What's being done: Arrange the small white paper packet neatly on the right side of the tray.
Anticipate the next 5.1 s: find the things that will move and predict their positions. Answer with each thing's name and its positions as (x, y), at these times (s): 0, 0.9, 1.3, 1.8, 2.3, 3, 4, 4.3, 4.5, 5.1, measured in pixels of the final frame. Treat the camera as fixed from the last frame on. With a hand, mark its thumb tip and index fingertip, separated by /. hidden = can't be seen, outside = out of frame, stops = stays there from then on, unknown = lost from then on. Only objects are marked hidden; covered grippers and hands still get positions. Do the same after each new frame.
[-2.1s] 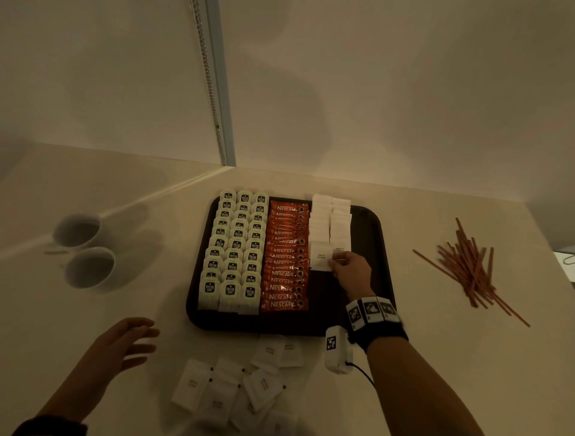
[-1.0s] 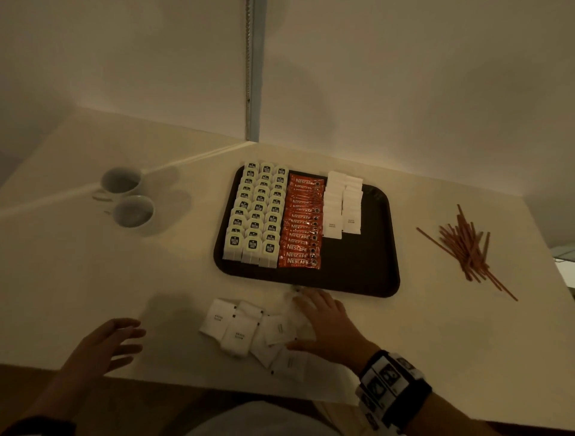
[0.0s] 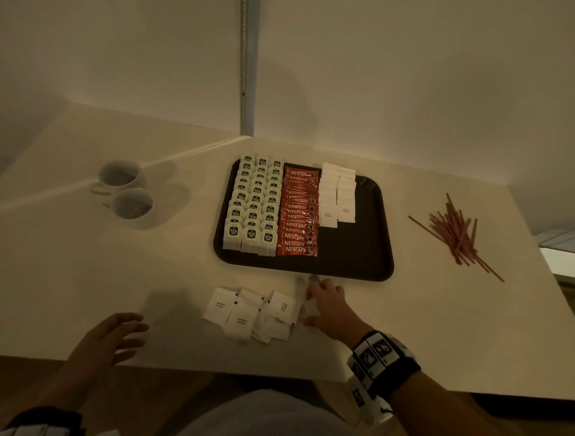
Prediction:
bunch of white paper packets: (296, 309) (288, 305) (292, 303) (293, 294) (332, 245) (310, 190) (303, 176) (295, 173) (300, 172) (271, 188)
small white paper packet: hidden hidden hidden hidden hidden hidden (329, 180) (326, 184) (324, 196) (347, 220)
left hand: (132, 324)/(144, 324) (134, 312)/(146, 311) (273, 293)/(280, 279) (272, 291)/(272, 275) (279, 288)/(275, 280) (313, 166)/(330, 177) (319, 170)/(315, 163) (317, 174)/(308, 164) (321, 177)/(312, 166) (276, 179)/(280, 169)
right hand: (301, 321)/(305, 294) (295, 315)/(291, 283) (300, 307)/(302, 300) (299, 302)/(298, 286) (327, 231)/(327, 223) (309, 199)/(306, 167) (328, 178)/(334, 164) (326, 189)/(326, 172) (331, 188)/(329, 188) (355, 221)/(355, 217)

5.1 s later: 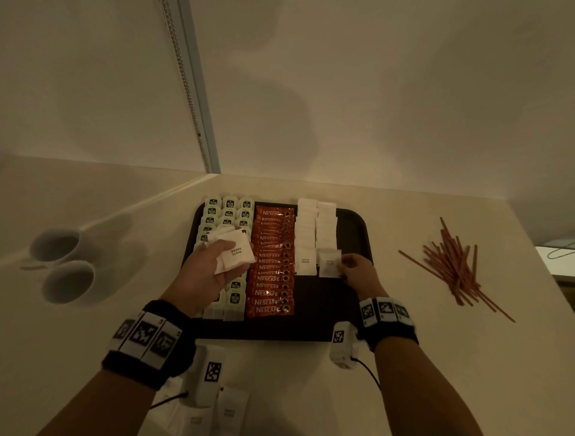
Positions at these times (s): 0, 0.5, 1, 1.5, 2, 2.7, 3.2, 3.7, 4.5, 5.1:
bunch of white paper packets: (231, 249) (232, 247) (235, 235) (242, 239) (228, 249) (227, 250) (238, 248) (238, 248) (235, 253) (241, 250)
small white paper packet: hidden hidden (269, 237) (276, 242) (320, 259) (306, 268) hidden hidden (304, 269) (304, 269)
small white paper packet: hidden hidden hidden hidden hidden hidden hidden (268, 250) (331, 270) (327, 263)
left hand: (233, 243)/(238, 228) (240, 241)/(239, 225) (260, 240)/(255, 223) (269, 247)/(262, 228) (227, 239)/(239, 232) (225, 241)/(239, 234) (240, 238)/(248, 232) (259, 251)/(257, 238) (230, 239)/(245, 238) (239, 246)/(247, 238)
right hand: (338, 265)/(339, 259) (336, 261)/(343, 257) (274, 240)/(279, 229) (282, 221)/(278, 219) (329, 261)/(329, 252) (316, 270)/(320, 264) (280, 241)/(281, 241) (269, 231)/(263, 218) (340, 270)/(342, 265) (334, 262)/(340, 262)

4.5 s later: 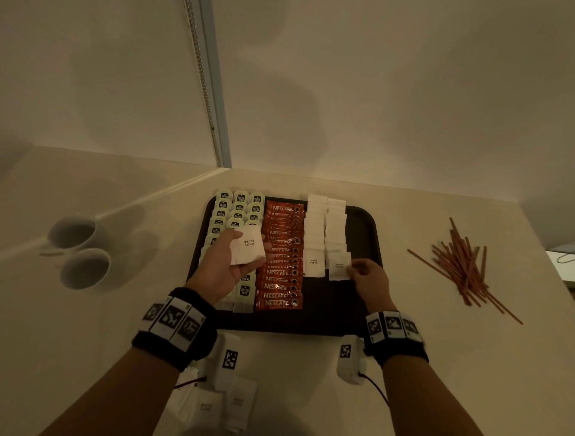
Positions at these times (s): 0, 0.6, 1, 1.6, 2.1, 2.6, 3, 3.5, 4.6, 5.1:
small white paper packet: hidden hidden (269, 235) (284, 233) (323, 245) (317, 272) (314, 268) hidden (312, 269) (312, 269)
small white paper packet: hidden hidden hidden hidden hidden hidden hidden (259, 240) (337, 267) (335, 258)
left hand: (243, 232)/(258, 231) (251, 238)/(259, 232) (263, 232)/(265, 226) (273, 244)/(270, 230) (236, 226)/(252, 232) (229, 221)/(250, 231) (232, 228)/(254, 230) (256, 228)/(263, 232) (145, 329)/(158, 333) (95, 389)/(111, 388)
right hand: (349, 266)/(351, 261) (342, 258)/(348, 259) (271, 238)/(278, 230) (282, 222)/(285, 208) (328, 248)/(327, 237) (324, 273)/(327, 267) (320, 270)/(327, 269) (271, 231)/(269, 230) (347, 272)/(348, 268) (325, 268)/(330, 266)

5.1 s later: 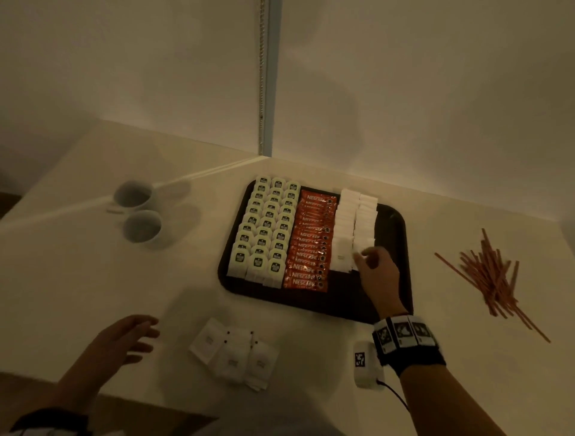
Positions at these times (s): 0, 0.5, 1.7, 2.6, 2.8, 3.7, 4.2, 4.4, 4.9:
stack of white paper packets: (234, 355) (221, 346) (251, 280) (274, 215) (275, 206) (270, 224) (271, 228) (271, 227) (280, 226)
small white paper packet: hidden hidden hidden (308, 224) (299, 233) (353, 272) (346, 272) (342, 268) (340, 263)
left hand: (145, 325)/(157, 328) (216, 369)/(219, 309) (267, 260)/(282, 265) (296, 221)/(292, 209) (297, 214)/(293, 205) (270, 217)/(279, 210) (271, 222)/(279, 215) (271, 223)/(279, 215) (282, 221)/(283, 211)
right hand: (355, 255)/(361, 254) (220, 389)/(240, 324) (247, 283)/(249, 249) (319, 224)/(320, 209) (300, 246)/(302, 225) (361, 274)/(360, 271) (353, 273)/(354, 271) (350, 270)/(353, 266) (347, 255)/(351, 260)

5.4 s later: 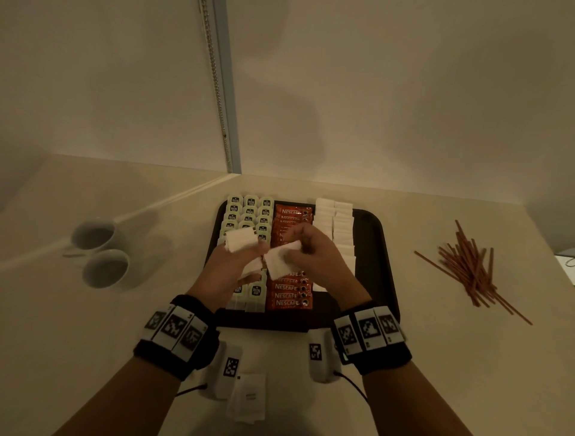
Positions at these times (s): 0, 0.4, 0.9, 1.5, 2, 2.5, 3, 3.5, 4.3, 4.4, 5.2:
stack of white paper packets: (243, 245) (253, 244) (244, 252) (246, 253) (257, 250) (247, 251) (252, 254) (247, 252) (249, 251) (253, 250) (248, 253)
small white paper packet: (283, 260) (283, 243) (356, 268) (346, 275) stops
small white paper packet: hidden hidden hidden hidden hidden (276, 245) (276, 241) (331, 280) (324, 283) stops
left hand: (267, 243)/(262, 237) (277, 249)/(271, 234) (240, 235)/(256, 232) (240, 238)/(259, 235) (263, 238)/(269, 234) (261, 230)/(264, 229) (273, 244)/(268, 236) (241, 238)/(261, 238) (244, 242)/(263, 237) (249, 242)/(266, 237) (261, 233)/(264, 233)
right hand: (283, 252)/(284, 240) (289, 247)/(294, 240) (365, 269)/(362, 259) (355, 276)/(359, 273) (287, 248)/(290, 245) (287, 244)/(282, 240) (281, 253)/(281, 246) (341, 285)/(341, 279) (334, 288)/(339, 285) (328, 278)/(332, 275) (291, 241)/(293, 244)

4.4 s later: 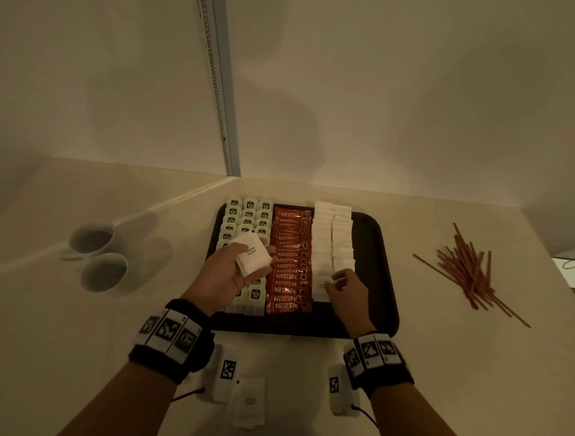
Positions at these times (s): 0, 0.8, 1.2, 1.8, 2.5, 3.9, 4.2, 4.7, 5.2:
small white paper packet: hidden (276, 250) (290, 254) (295, 246) (323, 247) hidden hidden (347, 279) (347, 279)
small white paper packet: hidden hidden (293, 274) (281, 265) (276, 253) (281, 252) (286, 251) (334, 292) (324, 296)
left hand: (248, 246)/(265, 241) (260, 237)/(263, 236) (265, 243)/(270, 236) (271, 256)/(270, 232) (266, 250)/(264, 235) (273, 256)/(270, 246) (277, 257)/(275, 247) (241, 248)/(247, 242) (237, 245)/(250, 244)
right hand: (327, 281)/(331, 278) (290, 245)/(292, 248) (300, 229)/(294, 231) (302, 223)/(297, 220) (326, 251)/(328, 247) (283, 246)/(290, 241) (292, 248)/(289, 242) (343, 293)/(343, 287) (332, 295)/(338, 292)

